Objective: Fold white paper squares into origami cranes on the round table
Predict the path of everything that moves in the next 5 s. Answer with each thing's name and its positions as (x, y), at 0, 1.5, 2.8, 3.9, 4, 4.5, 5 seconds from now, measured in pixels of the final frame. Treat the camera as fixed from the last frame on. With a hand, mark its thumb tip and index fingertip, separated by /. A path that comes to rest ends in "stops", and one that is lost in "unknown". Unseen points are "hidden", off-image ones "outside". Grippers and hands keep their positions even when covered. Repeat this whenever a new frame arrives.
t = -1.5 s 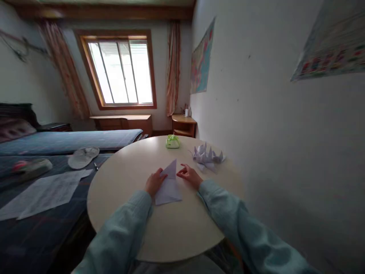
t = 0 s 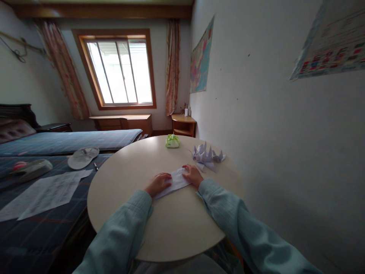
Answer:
right hand: (184, 173)/(182, 168) (181, 178)/(180, 169) (181, 173)/(180, 159) (176, 183)/(174, 183) (176, 183)/(175, 183) (175, 184)/(174, 183) (179, 178)/(173, 178)

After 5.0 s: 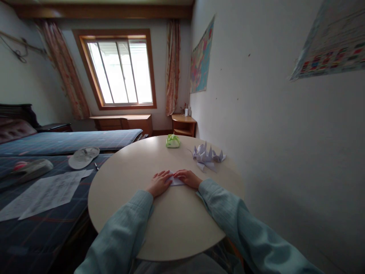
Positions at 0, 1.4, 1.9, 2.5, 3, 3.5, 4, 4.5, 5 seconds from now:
white origami paper: (175, 180) (172, 175) stops
left hand: (172, 181)/(174, 174) (168, 179)/(170, 172) (166, 180)/(171, 173) (163, 173)/(169, 169) (166, 171)/(170, 168) (167, 170)/(170, 167) (168, 172)/(171, 171) (165, 172)/(168, 176) (165, 171)/(167, 176)
right hand: (179, 178)/(173, 178) (177, 180)/(175, 177) (177, 179)/(174, 177) (178, 172)/(178, 169) (180, 172)/(177, 171) stops

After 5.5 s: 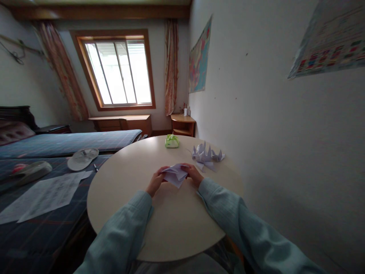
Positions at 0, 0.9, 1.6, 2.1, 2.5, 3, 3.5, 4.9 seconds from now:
white origami paper: (175, 174) (174, 174) (174, 178) (173, 180) (173, 182) (175, 184) (175, 185) (173, 181)
left hand: (167, 173)/(170, 168) (164, 170)/(170, 170) (168, 172)/(170, 171) (168, 173)/(170, 169) (165, 179)/(170, 175) (169, 183)/(176, 176) (170, 182)/(174, 177) (176, 185)/(173, 174)
right hand: (181, 168)/(178, 166) (181, 165)/(178, 171) (178, 172)/(175, 171) (177, 175)/(175, 169) (180, 177)/(176, 174) (180, 177)/(173, 176) (179, 179)/(173, 179) (176, 181)/(173, 174)

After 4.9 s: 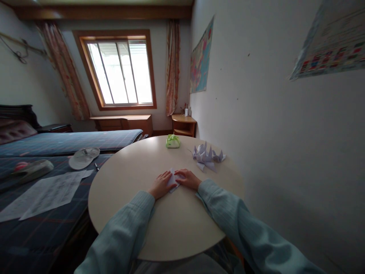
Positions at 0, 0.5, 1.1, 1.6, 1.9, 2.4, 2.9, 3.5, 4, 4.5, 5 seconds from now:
white origami paper: (173, 181) (175, 181) (174, 181) (171, 181) (172, 179) (174, 176) (175, 175) (171, 172) stops
left hand: (177, 185)/(174, 174) (174, 179)/(176, 173) (175, 181)/(175, 174) (169, 175)/(169, 176) (166, 174)/(166, 166) (171, 179)/(176, 177) (176, 186)/(179, 178) (171, 177)/(171, 173) (167, 180)/(167, 165) (167, 181)/(169, 170) (168, 184)/(172, 172)
right hand: (176, 181)/(174, 175) (175, 191)/(171, 175) (176, 174)/(172, 177) (175, 177)/(176, 180) (177, 176)/(181, 179) (180, 175)/(181, 177) (185, 172)/(182, 171) (181, 170)/(182, 169) (179, 176)/(177, 177) (177, 178)/(174, 178) (178, 177)/(174, 172)

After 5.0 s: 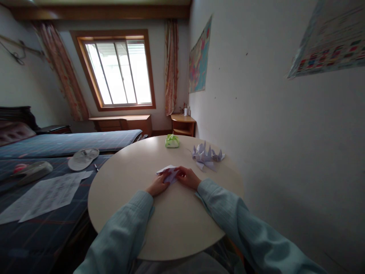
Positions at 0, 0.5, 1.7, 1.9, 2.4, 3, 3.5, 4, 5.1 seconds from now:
right hand: (177, 177)/(174, 172) (178, 172)/(175, 171) (176, 179)/(174, 177) (176, 179)/(176, 176) (177, 179)/(177, 176) (177, 179)/(178, 177) (177, 179)/(177, 172) (177, 179)/(174, 168) (173, 183)/(172, 184)

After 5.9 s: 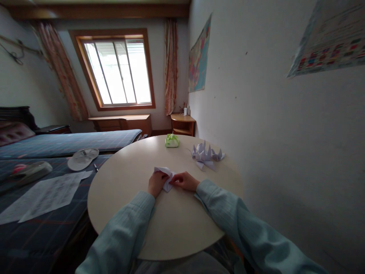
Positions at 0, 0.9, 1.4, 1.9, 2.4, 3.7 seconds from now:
right hand: (172, 184)/(172, 184) (176, 176)/(176, 176) (174, 179)/(175, 173) (174, 180)/(173, 174) (175, 182)/(173, 173) (175, 179)/(174, 174)

